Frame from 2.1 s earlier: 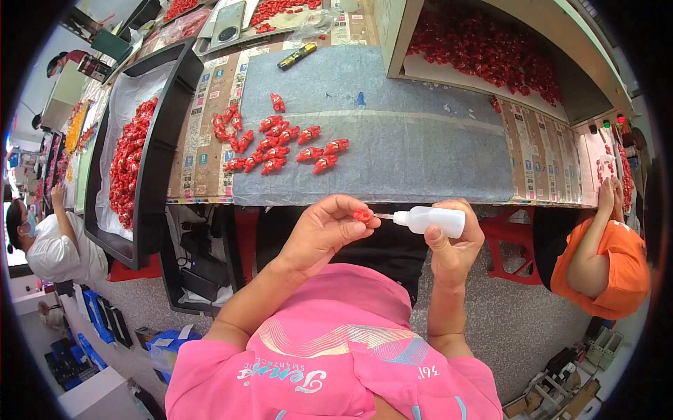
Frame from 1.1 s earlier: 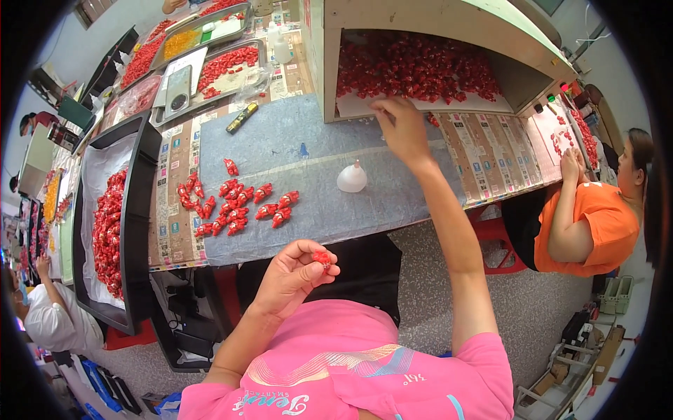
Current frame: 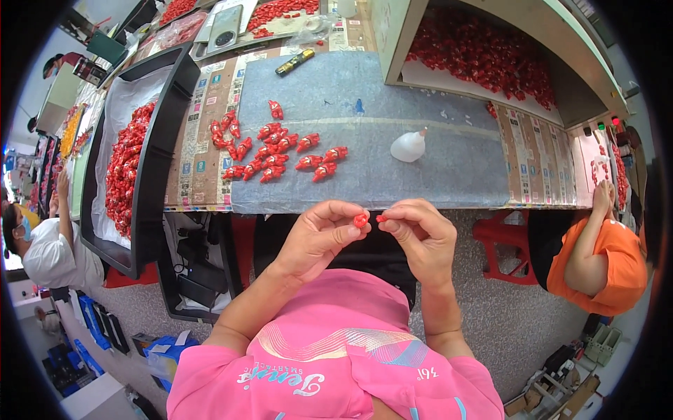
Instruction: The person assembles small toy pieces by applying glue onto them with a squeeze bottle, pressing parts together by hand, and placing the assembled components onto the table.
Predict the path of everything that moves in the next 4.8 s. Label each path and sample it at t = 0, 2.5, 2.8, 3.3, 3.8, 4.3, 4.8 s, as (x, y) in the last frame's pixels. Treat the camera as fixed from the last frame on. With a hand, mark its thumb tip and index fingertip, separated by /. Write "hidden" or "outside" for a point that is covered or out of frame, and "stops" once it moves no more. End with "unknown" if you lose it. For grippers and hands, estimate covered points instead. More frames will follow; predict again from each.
red toy figure: (361, 220) hidden (375, 241) (379, 243) (371, 244) (374, 246) (356, 206)
tiny red toy part: (381, 218) hidden (380, 240) (384, 240) (381, 243) (380, 247) hidden

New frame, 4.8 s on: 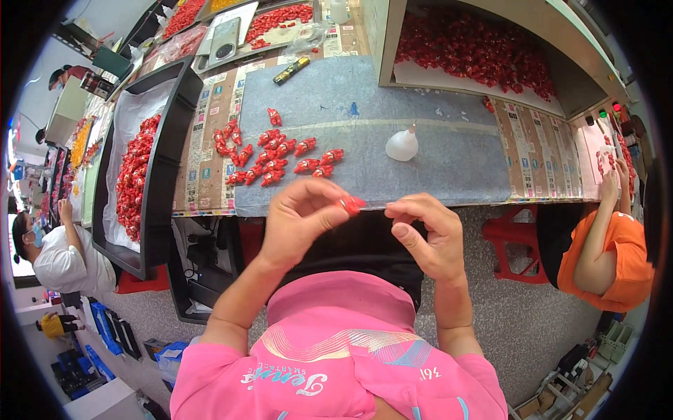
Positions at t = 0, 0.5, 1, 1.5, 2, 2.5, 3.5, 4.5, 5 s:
red toy figure: (350, 205) (300, 121) (283, 112) stops
handful of red toy figures: hidden hidden hidden hidden hidden hidden (462, 30) (440, 146) (434, 131)
cluster of red toy figures: (272, 155) (272, 155) (272, 155) (272, 155) (272, 155) (272, 155) (272, 155) (225, 141) (231, 147)
left hand: (346, 212)/(338, 198) (297, 126)/(294, 116) (282, 161)/(281, 153) (331, 224)/(330, 218) (337, 230)/(336, 223) (334, 227)/(333, 219) (333, 222)/(333, 215) (269, 135)/(267, 126) (350, 202)/(352, 192)
right hand: (393, 227)/(392, 209) (396, 228)/(394, 218) (455, 156)/(453, 146) (444, 76)/(447, 57) (422, 40)/(424, 25) (409, 27)/(410, 10) (448, 28)/(454, 16) (432, 149)/(438, 131) (425, 131)/(426, 112)

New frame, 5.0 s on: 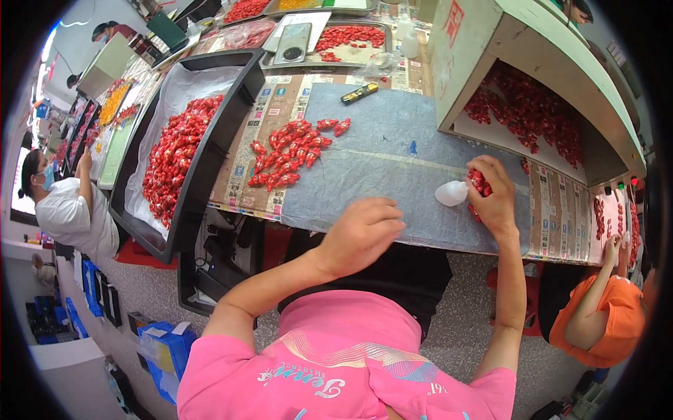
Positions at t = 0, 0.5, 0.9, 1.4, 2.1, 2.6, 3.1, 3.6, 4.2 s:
white squeeze glue bottle: (452, 192) (452, 192) (452, 192) (452, 192) (453, 225) (470, 240) (464, 251) (459, 250) (464, 247)
handful of red toy figures: (480, 185) (459, 168) (457, 174) stops
red toy figure: hidden hidden (418, 167) (418, 167) (418, 183) (393, 223) (396, 229) stops
left hand: (393, 234)/(399, 225) (405, 248)/(410, 240) (398, 243)/(403, 235) (390, 179)/(397, 172) (412, 192)/(416, 178) (391, 232)/(400, 217) (392, 233)/(400, 222) stops
right hand: (469, 181)/(475, 164) (456, 164)/(453, 147) (491, 140)/(474, 134) (443, 216)/(461, 185) (441, 224)/(453, 200) (457, 250)/(482, 223) (451, 262)/(469, 241) (446, 260)/(464, 239) (460, 252)/(468, 236)

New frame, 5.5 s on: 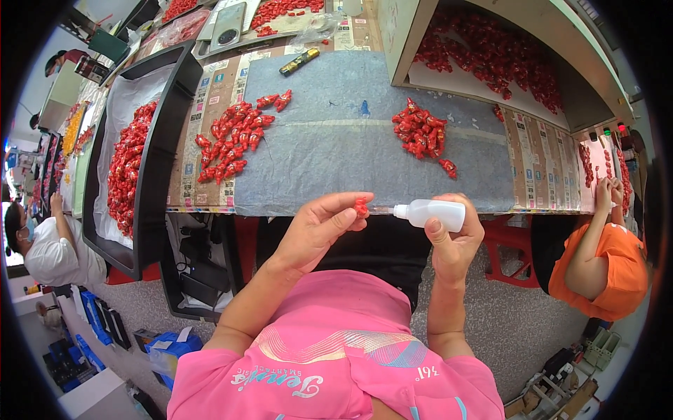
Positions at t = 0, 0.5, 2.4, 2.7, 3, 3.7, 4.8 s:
white squeeze glue bottle: (433, 214) (435, 219) (430, 226) (430, 224) (430, 221) (433, 219) (363, 153)
red toy figure: (361, 208) (362, 208) (361, 212) (361, 211) (363, 212) (359, 212) (345, 225)
left hand: (354, 211)/(367, 196) (356, 213)/(367, 197) (362, 222)/(363, 204) (362, 220)/(364, 204) (362, 221)/(365, 204) (359, 221)/(363, 203) (345, 239)/(338, 219)
right hand: (429, 220)/(437, 202) (429, 225)/(440, 206) (419, 235)/(433, 212) (418, 233)/(434, 210) (419, 229)/(434, 208) (425, 227)/(437, 206) (448, 82)/(443, 73)

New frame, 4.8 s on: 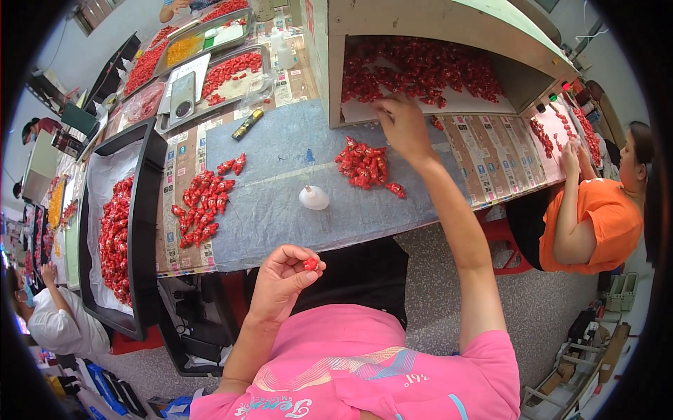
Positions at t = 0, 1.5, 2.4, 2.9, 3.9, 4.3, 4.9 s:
red toy figure: (311, 264) (307, 253) (322, 258) (327, 260) (333, 266) (330, 268) (330, 271)
tiny red toy part: hidden (360, 147) (330, 253) (332, 259) (341, 265) (339, 268) (338, 272)
left hand: (315, 276)/(304, 260) (311, 263)/(304, 245) (325, 264)/(319, 252) (326, 265)/(323, 259) (326, 272)/(323, 263) (326, 278)/(317, 266) (327, 280)/(319, 273)
right hand: (381, 111)/(375, 103) (366, 152)/(365, 145) (338, 260)/(336, 250) (341, 264)/(340, 256) (344, 272)/(346, 260) (344, 273)/(342, 261) (343, 274)/(342, 264)

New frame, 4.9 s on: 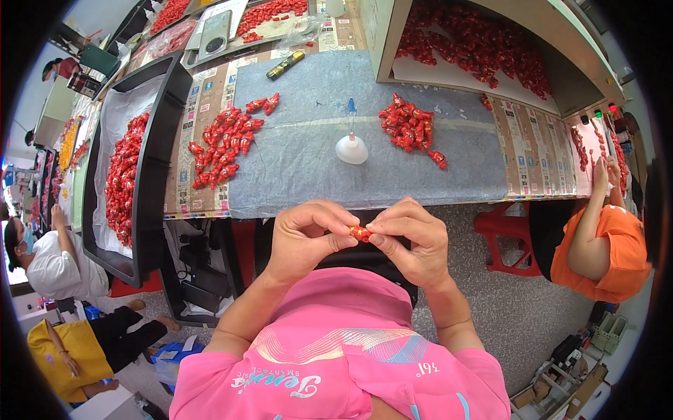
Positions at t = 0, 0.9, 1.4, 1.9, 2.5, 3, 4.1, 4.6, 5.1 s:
white squeeze glue bottle: (352, 149) (352, 149) (352, 149) (352, 149) (352, 149) (352, 149) (404, 193) (399, 192) (394, 192)
red toy figure: (361, 233) (351, 229) (342, 212) (251, 157) stops
red toy figure: hidden hidden hidden hidden hidden (361, 199) (323, 192) stops
left hand: (352, 243)/(346, 233) (346, 238)/(342, 228) (333, 223)/(329, 211) (253, 165)/(249, 157) (298, 184)/(299, 180) (358, 211)/(359, 186) (321, 200)/(326, 182) stops
right hand: (371, 239)/(373, 228) (360, 234)/(362, 222) (369, 220)/(368, 203) (398, 199)/(396, 189) (399, 131)/(397, 111) (377, 194)/(369, 185) (388, 206)/(405, 171) (385, 203)/(399, 178) (381, 202)/(396, 180)

